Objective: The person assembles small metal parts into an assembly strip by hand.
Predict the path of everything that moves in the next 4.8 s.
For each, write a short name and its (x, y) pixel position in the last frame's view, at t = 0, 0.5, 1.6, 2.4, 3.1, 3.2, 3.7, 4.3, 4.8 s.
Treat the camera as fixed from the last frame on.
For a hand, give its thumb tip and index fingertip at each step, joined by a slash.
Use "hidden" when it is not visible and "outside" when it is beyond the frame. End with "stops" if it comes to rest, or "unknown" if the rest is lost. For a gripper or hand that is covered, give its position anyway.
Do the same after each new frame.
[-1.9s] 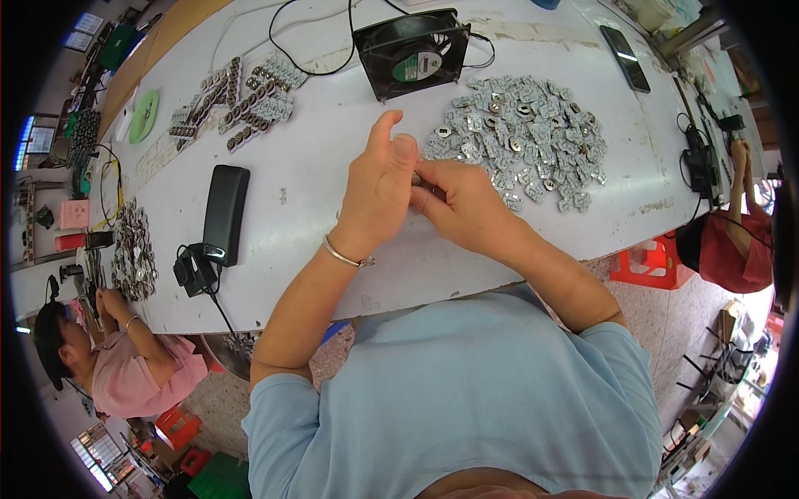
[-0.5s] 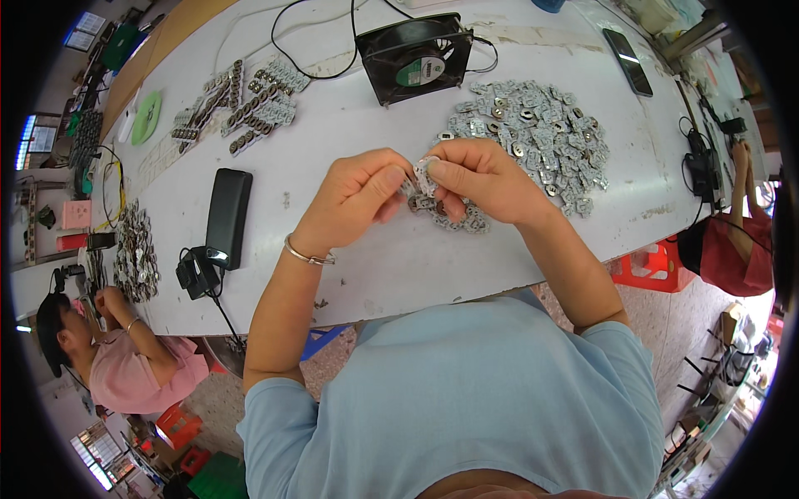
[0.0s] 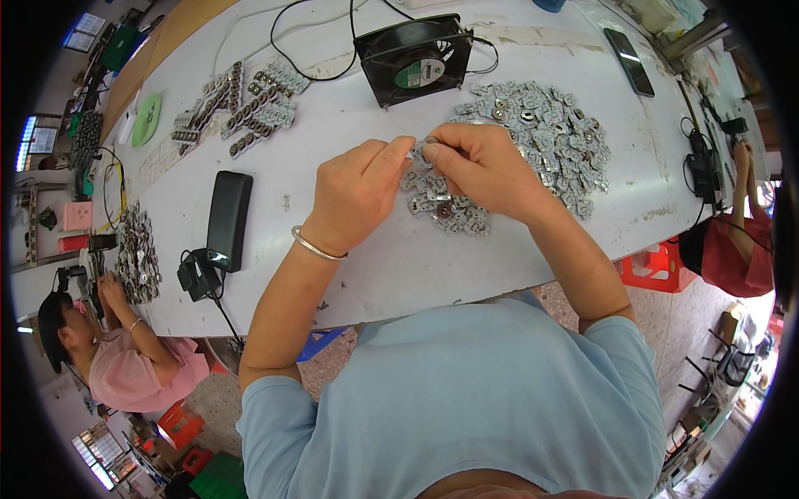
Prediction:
silver coin cell battery: (428, 143) (412, 108) (429, 177) (425, 146) (433, 136) (445, 167) (538, 165) (532, 171) (442, 167)
short strip of LED modules: (416, 152) (399, 116) (414, 186) (413, 151) (423, 148) hidden hidden hidden hidden
strip of LED modules with metal clips: (247, 111) (247, 111) (247, 111) (247, 111) (247, 111) (247, 111) (251, 101) (255, 89) (366, 187)
left hand: (400, 160)/(410, 136) (391, 133)/(390, 116) (404, 199)/(430, 133) (397, 158)/(408, 138) (417, 160)/(413, 150) (428, 178)/(425, 167) (277, 100)/(270, 84) (262, 100)/(253, 80) (349, 166)/(379, 169)
right hand: (430, 152)/(437, 168) (411, 113)/(419, 131) (432, 185)/(428, 189) (426, 151)/(434, 171) (432, 142)/(435, 158) (447, 169)/(452, 181) (541, 173)/(536, 166) (532, 179)/(527, 173) (447, 177)/(437, 175)

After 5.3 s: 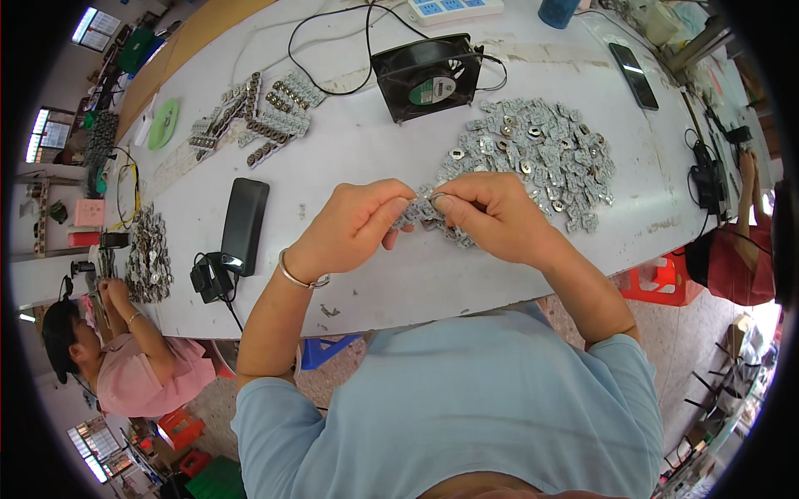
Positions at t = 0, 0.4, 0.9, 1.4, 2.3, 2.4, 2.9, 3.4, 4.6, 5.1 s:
silver coin cell battery: (437, 197) (442, 197) (447, 191) (439, 166) (457, 177) (469, 186) (439, 208) (445, 204) (439, 141) (466, 196)
strip of LED modules with metal clips: (416, 210) (427, 208) (431, 202) (426, 174) (451, 183) (460, 195) (431, 218) (436, 218) (426, 152) (440, 207)
left hand: (402, 202)/(415, 210) (422, 207)/(420, 221) (411, 205)/(426, 200) (408, 175)/(421, 156) (445, 191)/(445, 171) (450, 207)/(453, 180) (450, 228)/(464, 166) (422, 228)/(415, 236) (420, 167)/(416, 152) (453, 223)/(458, 175)
right hand: (440, 205)/(435, 210) (441, 207)/(449, 221) (446, 200)/(452, 219) (439, 175)/(446, 194) (460, 181)/(460, 193) (475, 191)/(469, 194) (446, 215)/(444, 217) (444, 207)/(446, 222) (439, 151)/(443, 169) (472, 202)/(468, 201)

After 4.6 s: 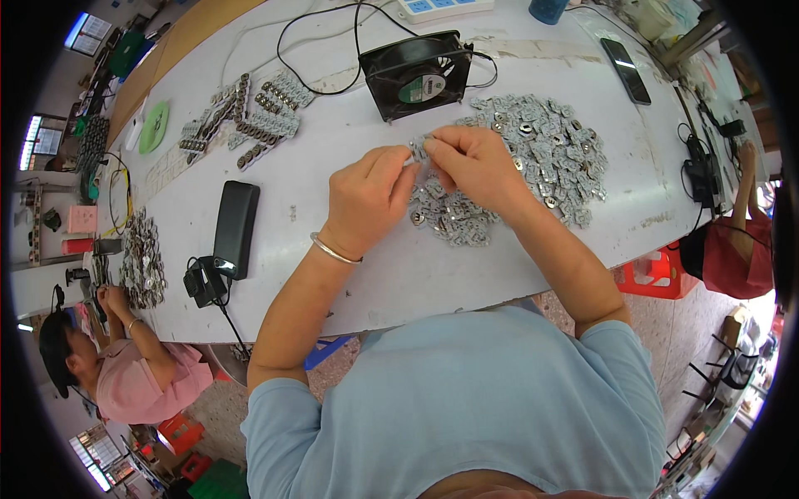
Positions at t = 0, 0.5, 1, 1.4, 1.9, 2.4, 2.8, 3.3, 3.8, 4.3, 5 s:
silver coin cell battery: (428, 140) (457, 195) (424, 198) (427, 196) (434, 156) (427, 150) (423, 128) (441, 154) (448, 196) (439, 182) (437, 151)
strip of LED modules with metal clips: (416, 151) (430, 206) (413, 207) (417, 206) (423, 162) (418, 155) (413, 134) (429, 163) (431, 204) (416, 195) (426, 156)
left hand: (410, 166)/(406, 151) (444, 221)/(448, 173) (433, 221)/(442, 184) (411, 225)/(407, 232) (404, 175)/(411, 150) (399, 161)/(409, 143) (401, 150)/(397, 130) (423, 177)/(421, 160) (447, 217)/(458, 156) (430, 212)/(428, 183) (407, 166)/(413, 145)
right hand: (428, 150)/(433, 168) (463, 200)/(459, 199) (429, 207)/(431, 206) (427, 205)/(429, 220) (435, 162)/(434, 175) (428, 158)/(433, 170) (422, 136)/(430, 153) (440, 164)/(448, 179) (454, 204)/(452, 203) (440, 192)/(448, 199) (439, 159)/(445, 171)

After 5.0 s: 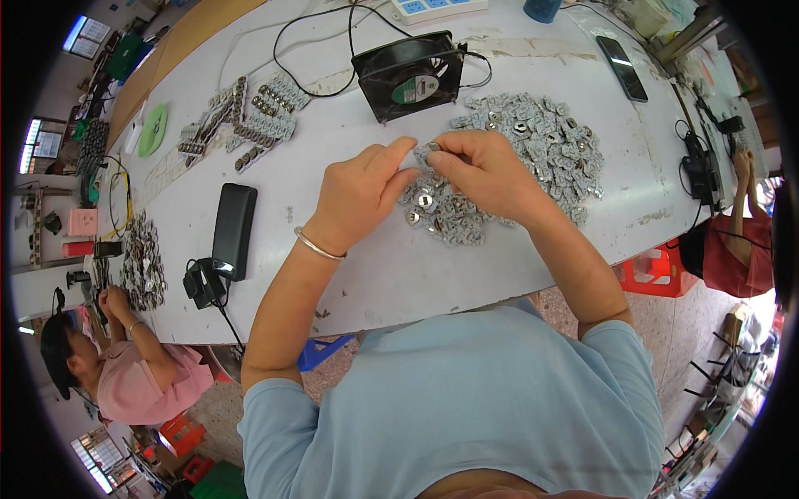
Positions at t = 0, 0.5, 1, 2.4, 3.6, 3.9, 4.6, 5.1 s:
silver coin cell battery: (432, 151) (417, 130) (416, 124) (427, 184) (405, 116) (419, 128) (431, 186) (420, 191)
strip of LED modules with metal clips: (421, 156) (407, 135) (404, 129) (419, 192) (393, 121) (407, 138) (414, 196) (407, 200)
left hand: (402, 166)/(408, 145) (387, 141)/(396, 121) (398, 145)/(396, 127) (411, 198)/(418, 189) (387, 134)/(384, 115) (402, 152)/(399, 140) (399, 212)/(434, 156) (392, 219)/(437, 156)
right hand: (434, 159)/(440, 170) (417, 137)/(427, 149) (415, 131)/(427, 147) (430, 195)/(435, 203) (406, 122)/(420, 137) (417, 136)/(425, 156) (436, 190)/(431, 186) (424, 196)/(422, 200)

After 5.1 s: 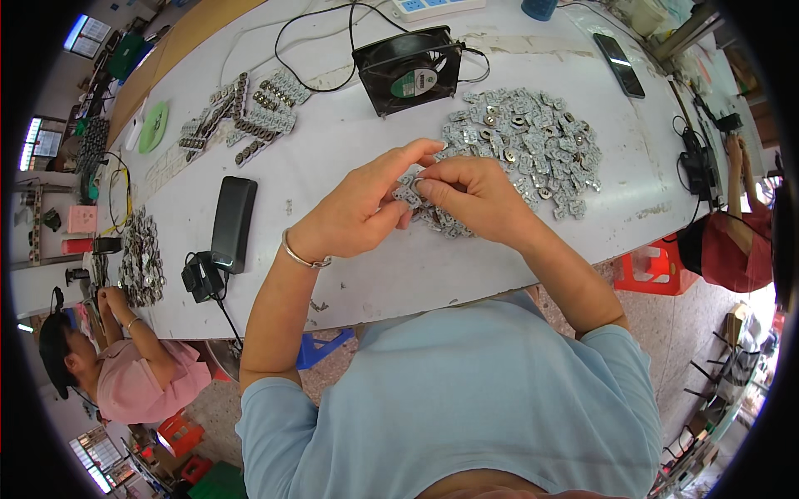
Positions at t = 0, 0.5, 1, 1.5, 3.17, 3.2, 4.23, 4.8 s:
silver coin cell battery: (419, 182) (419, 172) (420, 152) (411, 133) (532, 184) (535, 185) (490, 207) (419, 235)
strip of LED modules with metal clips: (406, 191) (408, 178) (410, 159) (400, 139) hidden hidden hidden hidden
strip of LED modules with metal clips: (257, 128) (257, 128) (257, 128) (257, 128) (257, 128) (257, 128) (299, 145) (401, 230)
left hand: (391, 209)/(436, 147) (402, 194)/(418, 156) (396, 171)/(402, 145) (385, 146)/(393, 126) (373, 164)/(370, 128) (337, 157)/(333, 131) (290, 170)/(289, 155) (390, 200)/(413, 182)
right hand: (423, 186)/(421, 192) (417, 179)/(420, 193) (418, 156)/(418, 172) (409, 139)/(412, 152) (531, 192)/(529, 182) (534, 192)/(532, 182) (487, 214)/(483, 205) (422, 243)/(413, 233)

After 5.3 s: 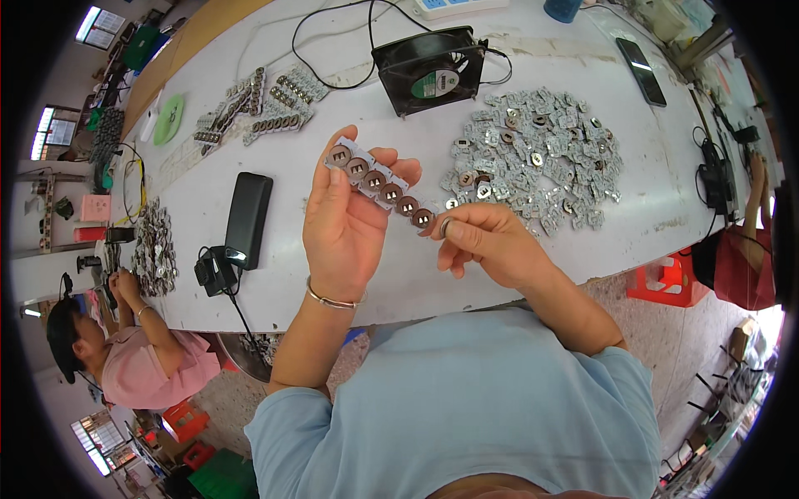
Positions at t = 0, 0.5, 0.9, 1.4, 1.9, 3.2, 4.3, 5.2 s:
silver coin cell battery: (446, 228) (458, 261) (473, 209) (465, 209) (456, 215) (438, 160) (486, 183) (458, 182)
strip of LED modules with metal clips: (381, 186) (420, 252) (429, 220) (436, 224) (434, 225) (427, 165) (455, 199) (436, 196)
left hand: (330, 169)/(352, 129) (377, 235)/(417, 202) (423, 236)/(432, 212) (422, 237)/(434, 213) (426, 235)/(432, 224) (407, 171)/(418, 150) (456, 211)/(462, 167) (441, 211)/(441, 189)
right hand: (449, 227)/(433, 233) (462, 259)/(455, 251) (478, 216)/(468, 211) (468, 213)/(460, 218) (457, 222)/(455, 230) (440, 168)/(439, 181) (490, 191)/(488, 188) (458, 191)/(463, 201)

